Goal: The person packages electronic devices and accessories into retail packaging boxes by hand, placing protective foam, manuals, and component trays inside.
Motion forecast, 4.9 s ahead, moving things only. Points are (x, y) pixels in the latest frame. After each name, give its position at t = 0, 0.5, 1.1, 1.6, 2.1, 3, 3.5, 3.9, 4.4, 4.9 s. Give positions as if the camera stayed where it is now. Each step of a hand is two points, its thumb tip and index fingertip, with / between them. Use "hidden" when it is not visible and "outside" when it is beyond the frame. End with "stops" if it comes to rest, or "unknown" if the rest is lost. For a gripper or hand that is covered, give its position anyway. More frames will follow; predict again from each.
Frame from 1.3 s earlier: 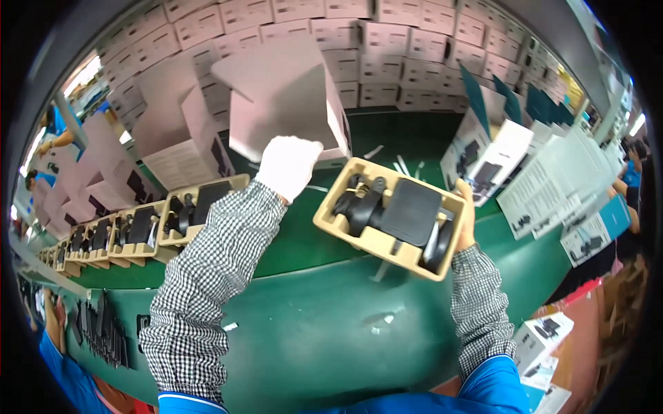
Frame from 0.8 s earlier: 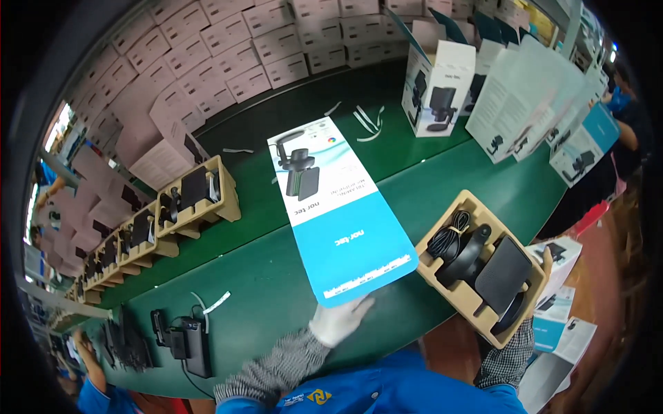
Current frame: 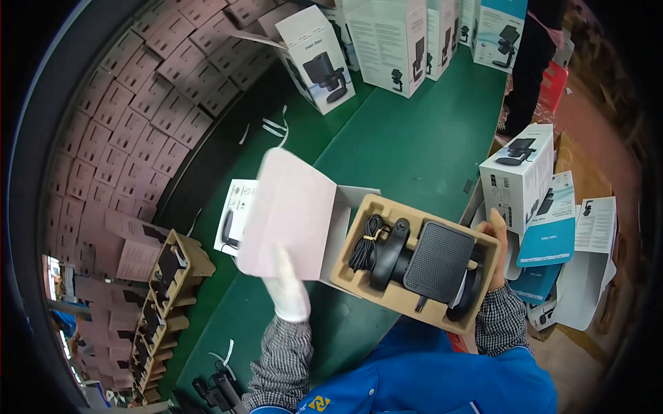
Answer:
white and teal microphone box: (282, 223) (285, 237) (292, 234) (289, 236) (290, 235) (293, 234) (296, 232) (270, 174) (271, 87) (269, 92)
cardboard tray with microphone: (414, 262) (381, 254) (347, 265) hidden hidden hidden hidden (292, 181) (265, 120) (245, 70)
white and teal microphone box: (135, 248) (135, 248) (135, 248) (135, 248) (135, 248) (135, 248) (135, 248) (135, 248) (135, 248) (78, 250)
white adhesive backing strip: hidden hidden hidden (347, 238) (352, 241) (391, 260) (410, 180) (397, 201) stops
left hand: (270, 249)/(264, 234) (299, 267)/(285, 244) (278, 257)/(280, 240) (331, 248)/(314, 226) (341, 254)/(321, 230) (346, 254)/(325, 224) (322, 244)/(311, 220) (218, 133)/(219, 133) (159, 91)/(178, 87) (92, 242)/(87, 235)
right hand: (496, 214)/(482, 235) (425, 194)/(411, 214) (333, 241)/(324, 246) (389, 204)/(391, 202) (373, 199)/(393, 209) (374, 208)/(405, 204) (382, 155)/(398, 156) (398, 126)/(405, 133) (369, 135)/(377, 136) (220, 228)/(225, 228)

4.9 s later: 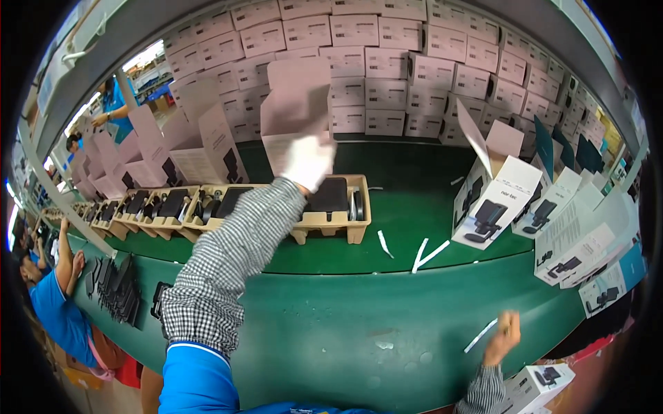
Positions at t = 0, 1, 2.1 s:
white and teal microphone box: (297, 129) (317, 134) (336, 172)
cardboard tray with microphone: (326, 205) (358, 228) (545, 312)
left hand: (330, 151)/(324, 133) (309, 165)/(306, 164) (334, 208)/(332, 207)
right hand: (501, 313)/(497, 312) (433, 205)/(423, 212) (584, 341)/(578, 335)

